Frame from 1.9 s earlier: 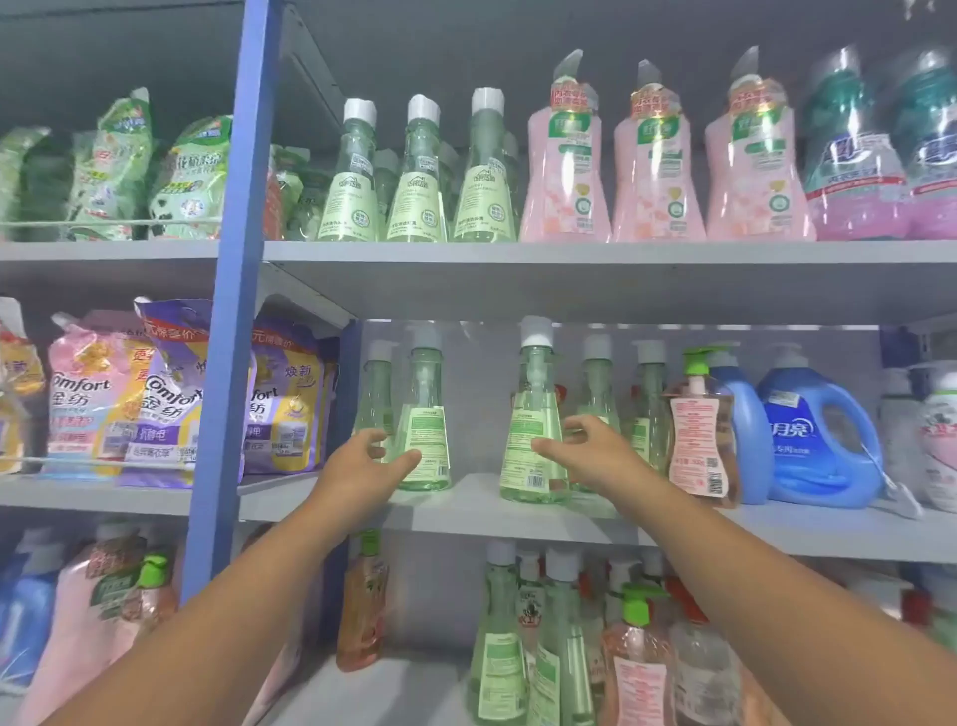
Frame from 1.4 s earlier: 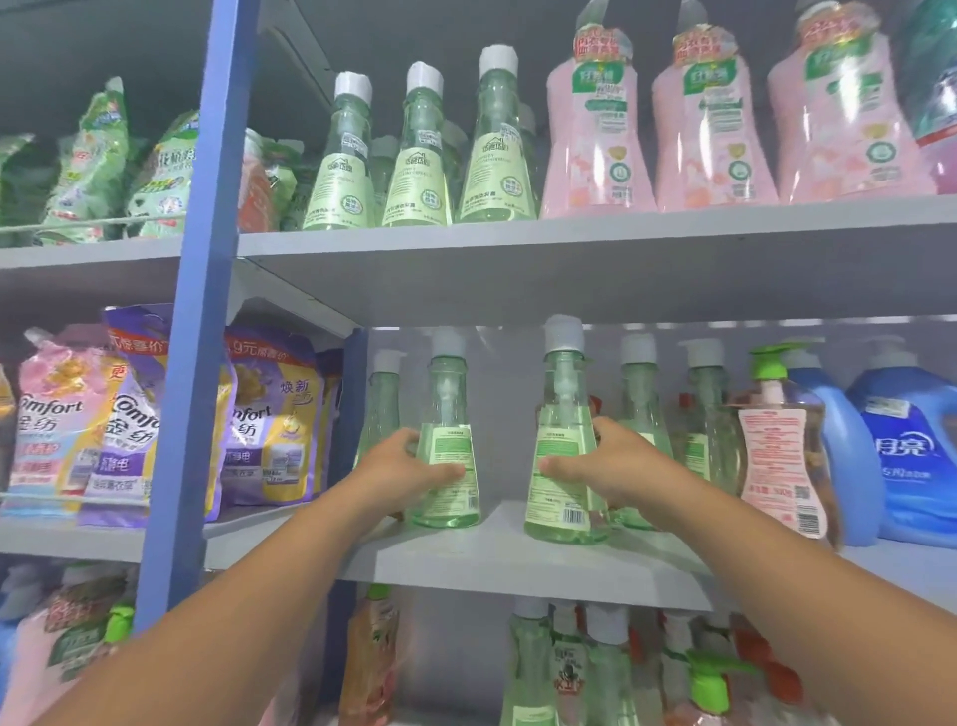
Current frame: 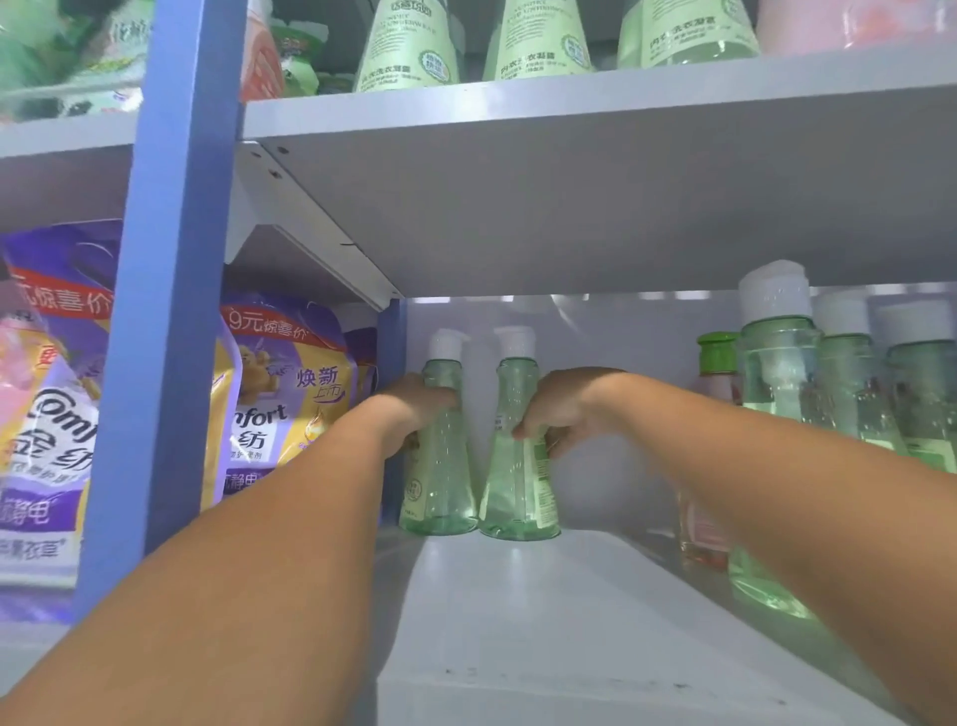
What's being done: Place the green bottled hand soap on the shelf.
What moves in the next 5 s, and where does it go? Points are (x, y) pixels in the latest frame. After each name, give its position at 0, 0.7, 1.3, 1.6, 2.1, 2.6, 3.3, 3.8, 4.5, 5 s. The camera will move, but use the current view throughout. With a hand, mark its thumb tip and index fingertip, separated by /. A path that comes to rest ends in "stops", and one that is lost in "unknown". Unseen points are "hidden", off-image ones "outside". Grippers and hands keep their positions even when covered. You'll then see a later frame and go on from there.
green soap bottle with white cap: (440, 449) (432, 450) (426, 449) (460, 415) stops
green soap bottle with white cap: (519, 449) (512, 448) (503, 449) (528, 467) stops
green soap bottle with white cap: (781, 434) (781, 434) (781, 434) (781, 434) (818, 466) (582, 460) (433, 456) (447, 454) (446, 455) (417, 455)
green soap bottle with white cap: (855, 389) (855, 389) (855, 389) (855, 389) (855, 389) (866, 460) (607, 453) (590, 450) stops
left hand: (458, 402)/(446, 404) (448, 402)/(434, 405) (452, 406)/(425, 405) (451, 380)/(404, 371) (872, 358)/(809, 374) (616, 375)/(595, 377) (477, 365)/(434, 383) (470, 366)/(430, 378) (481, 379)/(440, 380) (450, 385)/(411, 384)
right hand: (509, 433)/(521, 418) (498, 405)/(509, 409) (490, 417)/(505, 425) (495, 409)/(531, 421) (904, 372)/(926, 395) (814, 423)/(853, 431) (556, 400)/(602, 386) (550, 405)/(595, 406) (565, 422)/(586, 422) (568, 450)/(591, 453)

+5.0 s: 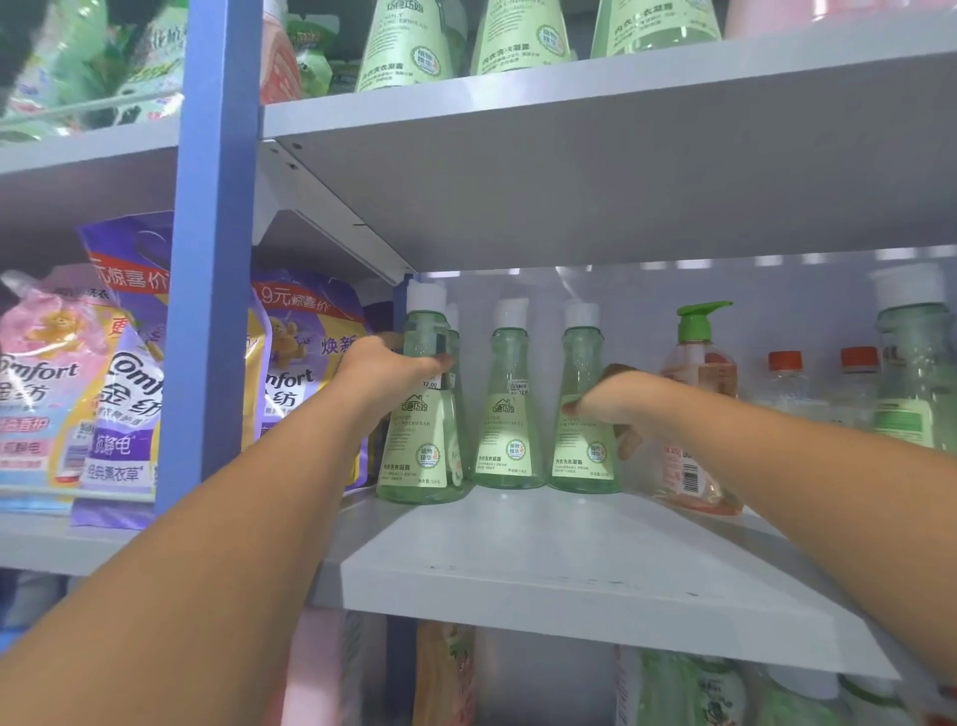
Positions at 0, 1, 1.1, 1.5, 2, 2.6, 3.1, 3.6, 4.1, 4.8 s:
green soap bottle with white cap: (915, 374) (915, 374) (915, 374) (915, 374) outside (791, 418) (524, 413) (505, 414) (504, 414) (503, 404)
pink soap bottle with green pump: outside outside outside outside (835, 427) (815, 414) (798, 404) stops
left hand: (454, 350)/(419, 350) (610, 297)/(572, 299) (722, 329)/(680, 333) outside/(908, 382) (828, 410)/(773, 381) (854, 424)/(757, 349) (546, 418)/(489, 362) (406, 389)/(406, 395) (427, 427)/(407, 389) (453, 348)/(436, 316)
right hand: (566, 411)/(589, 415) (858, 300)/(846, 299) outside outside (899, 388)/(927, 392) (788, 342)/(746, 384) (682, 367)/(687, 380) (495, 376)/(505, 383) (481, 395)/(503, 393) (555, 369)/(601, 346)

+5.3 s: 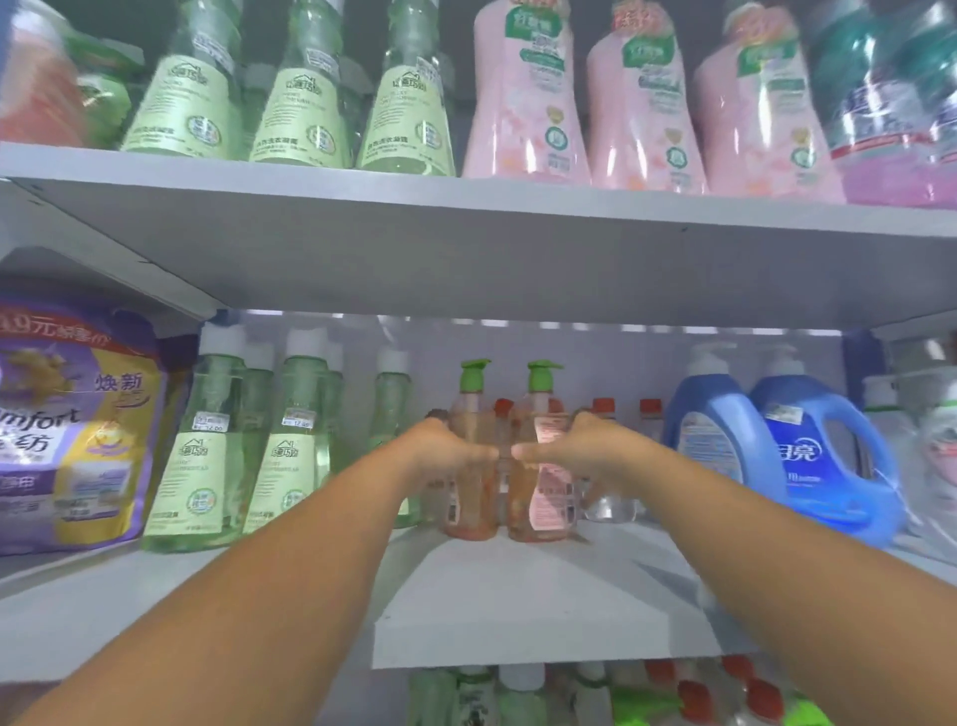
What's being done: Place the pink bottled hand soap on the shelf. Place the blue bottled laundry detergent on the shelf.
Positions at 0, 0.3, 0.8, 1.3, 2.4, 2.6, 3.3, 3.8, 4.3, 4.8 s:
pink soap bottle with green pump: (471, 464) (453, 464) (309, 485) outside outside outside hidden hidden hidden hidden
pink soap bottle with green pump: (541, 464) (531, 466) (456, 478) outside hidden hidden hidden hidden hidden hidden
blue detergent pump bottle: (721, 434) (721, 434) (721, 434) (721, 434) (721, 434) (721, 434) (702, 457) (711, 460) (735, 410) hidden
blue detergent pump bottle: (819, 454) (819, 454) (819, 454) (819, 454) (819, 454) (819, 454) (848, 464) (917, 466) (948, 418) (428, 608)
left hand: (505, 451)/(472, 448) (484, 459)/(447, 437) (341, 477)/(344, 437) outside outside (814, 593)/(674, 524) (776, 457)/(686, 435) (764, 470)/(695, 446) (790, 409)/(690, 379) unknown
right hand: (510, 453)/(564, 438) (496, 460)/(532, 460) (435, 465)/(450, 455) outside outside (927, 507)/(864, 442) (822, 478)/(812, 451) (894, 483)/(865, 458) (921, 435)/(894, 403) outside/(423, 535)

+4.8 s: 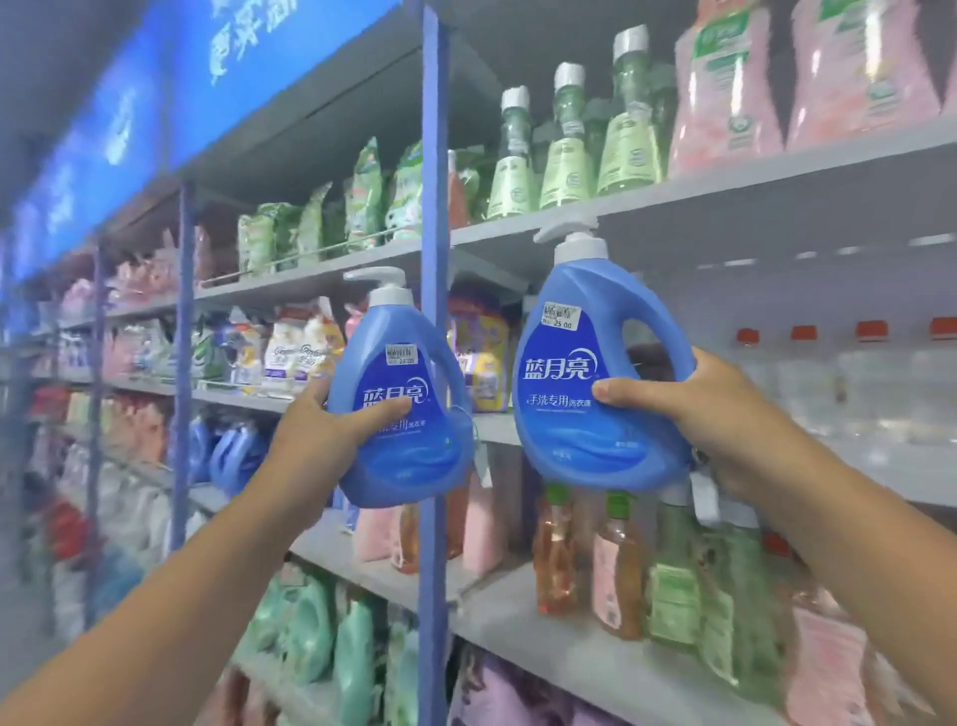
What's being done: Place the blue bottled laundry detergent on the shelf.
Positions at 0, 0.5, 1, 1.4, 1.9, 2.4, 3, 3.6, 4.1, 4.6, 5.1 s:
blue detergent pump bottle: (399, 401) (109, 519) (187, 507) (241, 483) (270, 471) (269, 470) (261, 452) stops
blue detergent pump bottle: (601, 374) (300, 510) (304, 509) (322, 503) (332, 494) stops
blue detergent pump bottle: hidden hidden hidden (246, 466) (246, 466) (246, 466) (247, 474) (257, 476) (273, 484) (272, 482) (266, 479)
blue detergent pump bottle: hidden hidden hidden hidden hidden (267, 438) (267, 438) (267, 438) (263, 444) (288, 449) (248, 432)
left hand: (410, 406)/(375, 384) (118, 523)/(100, 503) (195, 515)/(178, 496) (248, 493)/(242, 481) (272, 487)/(279, 464) (233, 474)/(228, 458) (210, 449)/(215, 442) (235, 468)/(233, 445) (256, 445)/(254, 446) (291, 456)/(292, 465) (249, 433)/(264, 442)
right hand: (593, 393)/(607, 363) (257, 523)/(300, 494) (276, 515)/(298, 500) (294, 507)/(314, 496) (314, 499)/(328, 486) (264, 484)/(301, 454) (225, 443)/(250, 434) (241, 443)/(262, 438) (259, 452)/(276, 444) (255, 451)/(276, 444) (247, 447)/(274, 442)

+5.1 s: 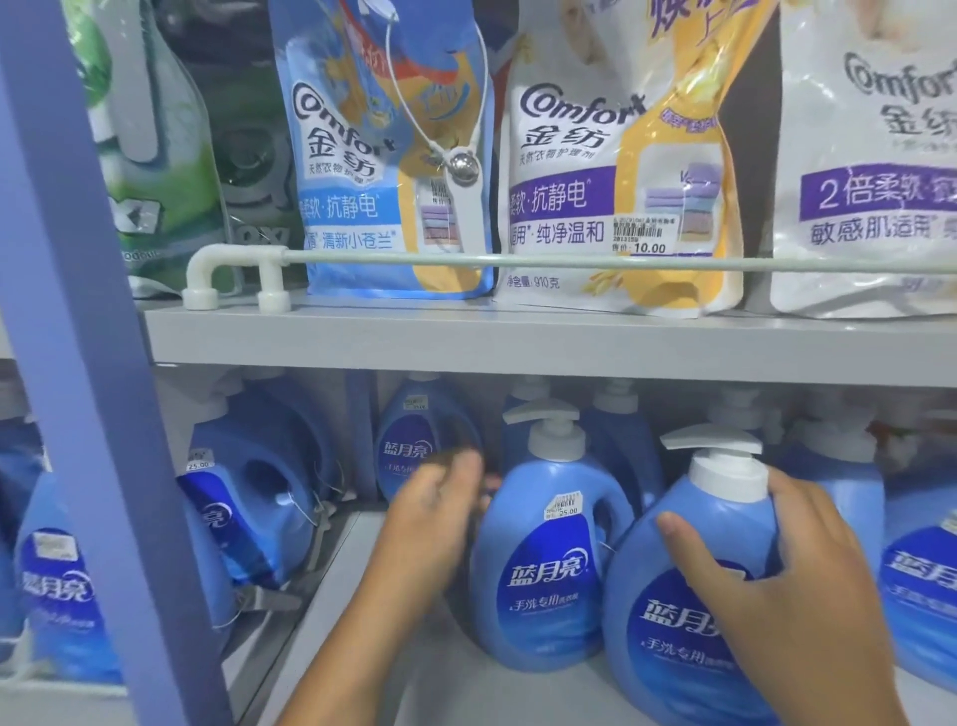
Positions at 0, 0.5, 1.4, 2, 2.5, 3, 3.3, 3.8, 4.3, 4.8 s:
blue detergent pump bottle: (550, 557) (418, 522) (389, 426) hidden hidden hidden hidden hidden hidden hidden
blue detergent pump bottle: (706, 599) (643, 594) (418, 531) (415, 507) stops
blue detergent pump bottle: (522, 419) (522, 419) (522, 419) (521, 482) (535, 479) (527, 485) (528, 464) stops
blue detergent pump bottle: (625, 446) (625, 446) (625, 446) (625, 446) (625, 446) (625, 446) (625, 446) (630, 521) (646, 486) (591, 513)
left hand: (487, 450)/(487, 458) (407, 527)/(364, 465) (386, 508)/(369, 467) (423, 555)/(340, 478) (425, 559)/(345, 485) stops
right hand: (671, 527)/(725, 472) (592, 526)/(649, 477) (415, 486)/(443, 453) (500, 436)/(536, 401) (528, 435)/(566, 400) (527, 407)/(543, 397) (515, 389)/(574, 379) (579, 402)/(607, 396) (628, 435)/(643, 413) (601, 485)/(610, 467)

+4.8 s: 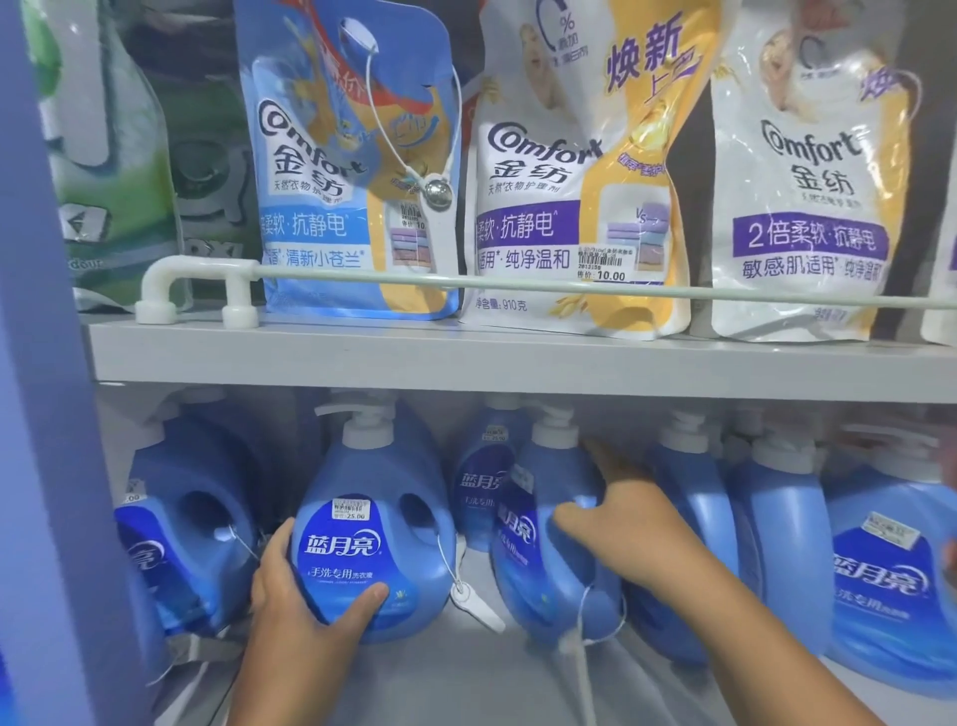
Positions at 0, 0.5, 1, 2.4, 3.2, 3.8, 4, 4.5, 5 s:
blue detergent pump bottle: (782, 539) (782, 539) (782, 539) (782, 539) (782, 539) (782, 539) (782, 539) (633, 535) (534, 533)
blue detergent pump bottle: (890, 576) (890, 576) (890, 576) (936, 584) (635, 632) (666, 628) (710, 630) stops
blue detergent pump bottle: (374, 536) (374, 535) (421, 499) stops
blue detergent pump bottle: (553, 531) (510, 505) (515, 484) stops
blue detergent pump bottle: (688, 516) (688, 516) (688, 516) (702, 679) (408, 641) (367, 616) (363, 612) (368, 615) (377, 614)
left hand: (385, 595)/(300, 517) (381, 594)/(296, 517) (403, 553)/(354, 503) (600, 511)/(536, 500) (374, 612)/(319, 531) (340, 609)/(276, 553) (336, 607)/(273, 557) (322, 626)/(274, 562) (326, 627)/(281, 559)
right hand: (561, 503)/(569, 485) (502, 533)/(554, 449) (658, 493)/(658, 474) (880, 508)/(927, 530) (616, 579)/(612, 508) (650, 566)/(653, 502) (726, 532)/(698, 506) unknown

